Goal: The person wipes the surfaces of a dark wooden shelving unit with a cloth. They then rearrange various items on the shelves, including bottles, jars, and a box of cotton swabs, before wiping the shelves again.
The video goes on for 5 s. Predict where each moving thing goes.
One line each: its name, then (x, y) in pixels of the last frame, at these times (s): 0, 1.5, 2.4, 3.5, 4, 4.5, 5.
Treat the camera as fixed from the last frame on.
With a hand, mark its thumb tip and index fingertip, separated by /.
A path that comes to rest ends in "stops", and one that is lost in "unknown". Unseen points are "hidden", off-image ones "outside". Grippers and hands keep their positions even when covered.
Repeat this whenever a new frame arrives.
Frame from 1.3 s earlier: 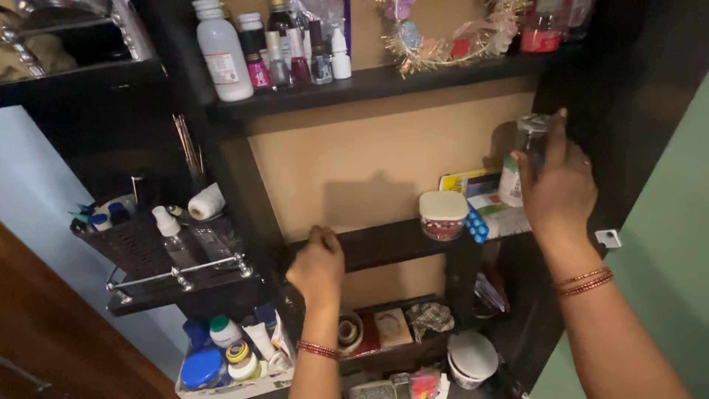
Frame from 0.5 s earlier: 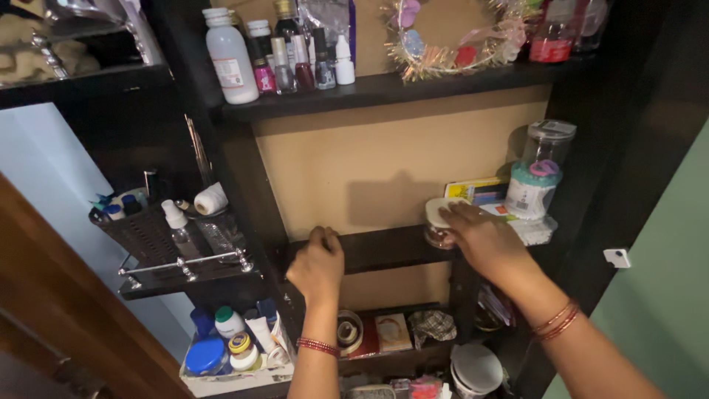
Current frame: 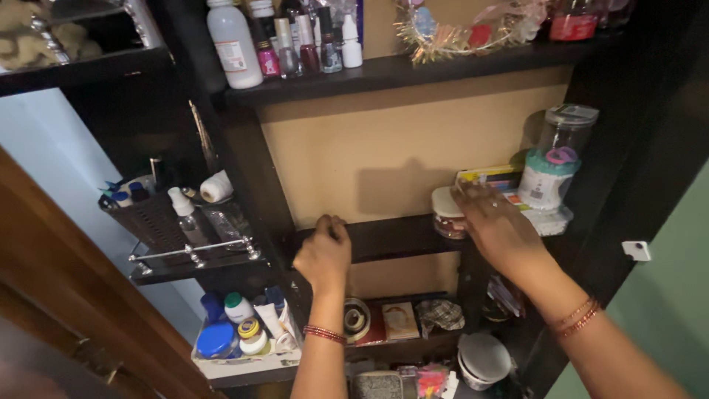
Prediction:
large yellow tape roll: (354, 319) (347, 311) (320, 220) (314, 241) stops
small yellow tape roll: (353, 317) (349, 311) (319, 222) (308, 234) (309, 233) (321, 226) (311, 234)
left hand: (334, 218)/(328, 222) (361, 326)/(350, 314) (324, 243)/(314, 223) (282, 243)/(254, 230) stops
right hand: (467, 220)/(457, 192) (387, 268)/(388, 248) (390, 268)/(390, 246) (321, 263)/(319, 221) (311, 238)/(305, 216) (329, 221)/(326, 214) (309, 233)/(307, 224)

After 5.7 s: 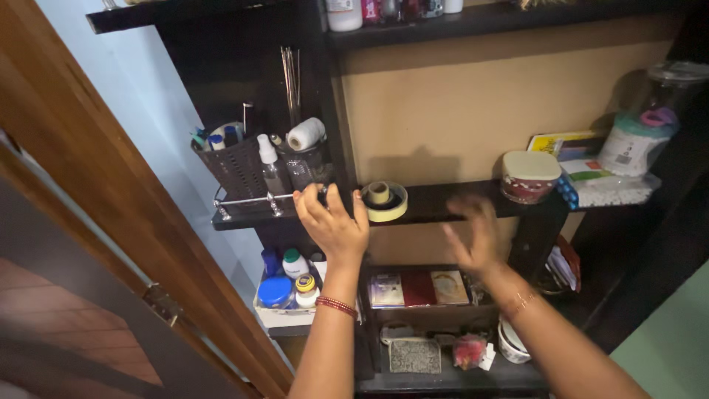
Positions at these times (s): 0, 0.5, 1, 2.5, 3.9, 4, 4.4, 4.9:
large yellow tape roll: (383, 203) (383, 203) (383, 203) (401, 202) (411, 199) (413, 199) (417, 198) (419, 200)
checkered cloth: (477, 289) (490, 281) (476, 197) (406, 185) (416, 180) (417, 178) (425, 178) (425, 182)
left hand: (356, 192)/(333, 185) (357, 194)/(334, 187) (360, 195)/(336, 187) (392, 195)/(388, 183) (399, 196)/(386, 192) (400, 197)/(385, 190) (402, 196)/(389, 188) (395, 201)/(387, 185)
right hand: (449, 229)/(456, 207) (492, 289)/(487, 275) (480, 213)/(481, 196) (402, 183)/(395, 172) (413, 179)/(407, 174) (415, 176)/(409, 170) (414, 175)/(409, 170) (405, 190)/(406, 181)

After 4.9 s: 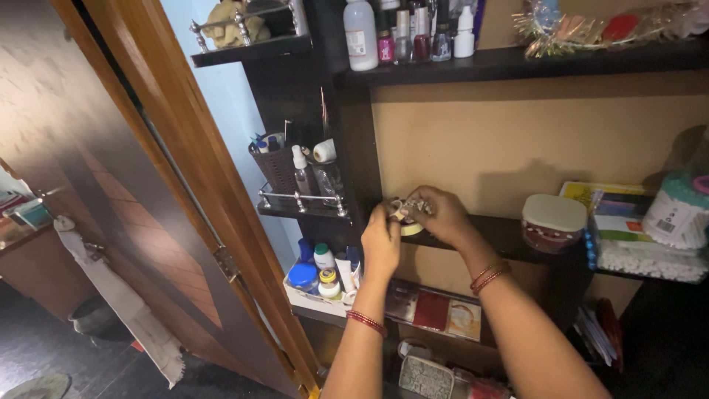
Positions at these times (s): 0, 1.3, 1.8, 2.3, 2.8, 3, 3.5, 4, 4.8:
large yellow tape roll: (407, 221) (411, 222) (411, 218) (395, 211) stops
checkered cloth: (415, 206) (419, 208) (440, 188) (461, 239) (554, 202) (544, 212) (559, 230) (568, 279) (676, 251)
left hand: (392, 218)/(390, 202) (401, 210)/(396, 197) (418, 234)/(408, 205) (446, 210)/(445, 183) (525, 226)/(518, 190) (528, 228)/(523, 193) (525, 228)/(519, 194) (524, 227)/(511, 198) (531, 232)/(509, 199)
right hand: (405, 210)/(411, 203) (431, 191)/(426, 198) (435, 189)/(437, 184) (476, 279)/(459, 244) (565, 218)/(545, 197) (570, 225)/(531, 209) (583, 242)/(550, 223) (577, 253)/(590, 273) (654, 233)/(698, 222)

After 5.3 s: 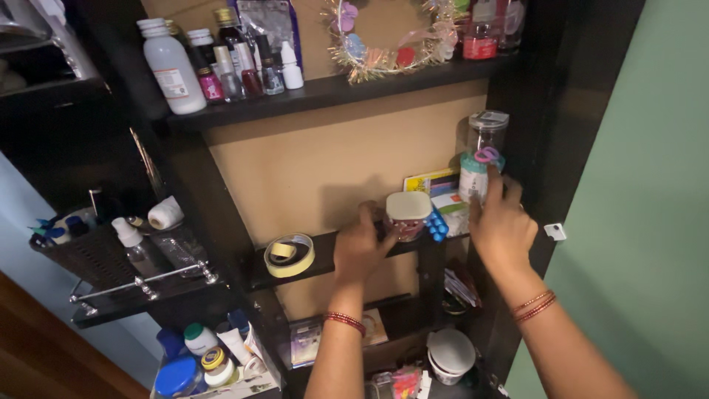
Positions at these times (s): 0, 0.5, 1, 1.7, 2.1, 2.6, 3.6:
checkered cloth: (493, 212) (490, 213) (488, 215) (447, 255) (452, 244) (400, 209) (421, 192)
left hand: (399, 228)/(376, 206) (400, 230)/(377, 206) (405, 235)/(377, 207) (408, 239)/(384, 198) (403, 232)/(390, 203) (399, 228)/(385, 200) (398, 230)/(384, 203)
right hand: (474, 202)/(495, 167) (479, 204)/(497, 169) (485, 223)/(480, 212) (436, 242)/(453, 229) (456, 234)/(468, 224) (403, 213)/(401, 198) (424, 203)/(412, 194)

